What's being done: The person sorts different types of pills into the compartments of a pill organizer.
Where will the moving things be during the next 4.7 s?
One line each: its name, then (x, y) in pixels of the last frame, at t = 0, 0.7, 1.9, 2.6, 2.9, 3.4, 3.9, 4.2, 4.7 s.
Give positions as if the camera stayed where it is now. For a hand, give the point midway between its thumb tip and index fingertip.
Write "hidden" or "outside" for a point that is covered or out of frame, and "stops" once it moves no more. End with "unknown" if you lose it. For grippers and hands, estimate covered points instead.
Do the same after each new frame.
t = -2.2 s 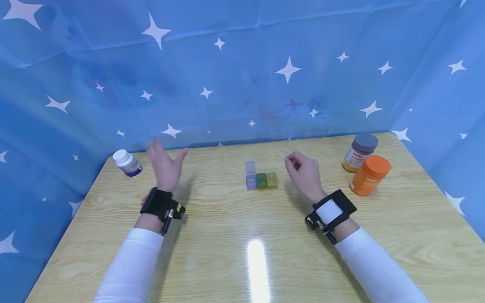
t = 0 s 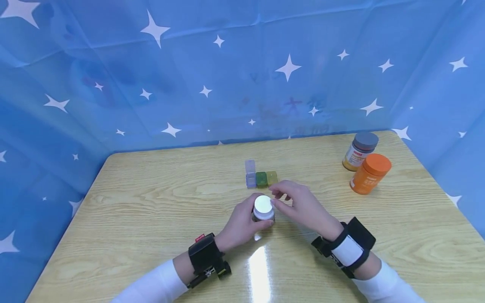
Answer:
white bottle cap: (263, 204) (265, 204) (264, 204) (264, 204) (264, 203) (263, 203) (268, 190) (304, 199) (347, 210)
right hand: (269, 196) (262, 192) (257, 199) (256, 205) (256, 203) (258, 205) (265, 188) (300, 200) (341, 214)

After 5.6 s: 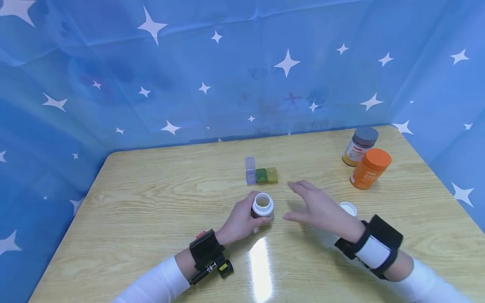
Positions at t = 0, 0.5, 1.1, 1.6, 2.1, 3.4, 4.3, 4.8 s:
white pill bottle with dark label: (262, 208) (263, 207) (262, 208) (262, 208) (262, 208) (261, 168) (265, 163) (265, 163)
left hand: (268, 207) (265, 207) (245, 187) (245, 171) (250, 176) stops
right hand: (286, 198) (255, 206) (254, 206) (254, 207) (255, 207) (258, 165) (252, 167) (253, 166)

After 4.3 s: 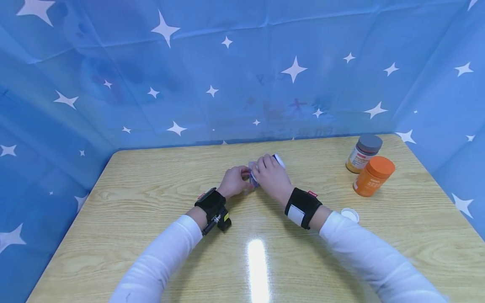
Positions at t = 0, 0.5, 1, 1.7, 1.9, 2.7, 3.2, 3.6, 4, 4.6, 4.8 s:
white pill bottle with dark label: (269, 167) (269, 166) (267, 170) (269, 209) stops
white bottle cap: (350, 215) (350, 215) (350, 215) (350, 215) (350, 215) (350, 215) (350, 215) (350, 215) (349, 215) (347, 215) (331, 205)
left hand: (252, 178) (253, 178) (253, 179) (253, 179) (253, 179) (275, 203) stops
right hand: (256, 169) (257, 169) (262, 167) (264, 206) (264, 209) (265, 207) (266, 210) (315, 196) (344, 216) (342, 216) (324, 206)

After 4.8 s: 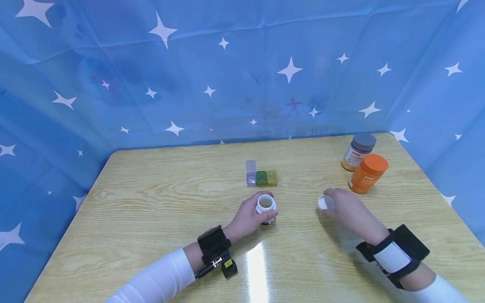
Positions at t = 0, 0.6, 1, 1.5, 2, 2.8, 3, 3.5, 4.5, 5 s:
white bottle cap: (326, 203) (280, 200) (264, 202) stops
right hand: (320, 204) (275, 203) (265, 205) (263, 207) (256, 194) (259, 201) (260, 202) (258, 193) (260, 202) (259, 203)

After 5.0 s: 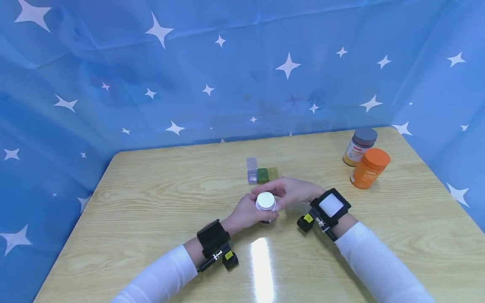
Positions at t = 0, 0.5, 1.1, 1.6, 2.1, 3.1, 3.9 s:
white pill bottle with dark label: (266, 210) (265, 209) (267, 209) (266, 208) (266, 208) (383, 199) (383, 198)
white bottle cap: (265, 199) (266, 199) (266, 200) (266, 199) (266, 200) (393, 190) (392, 191)
left hand: (275, 206) (274, 210) (273, 208) (271, 208) (273, 210) (263, 205) (248, 172)
right hand: (259, 200) (257, 201) (259, 200) (260, 199) (262, 205) (380, 195) (273, 157)

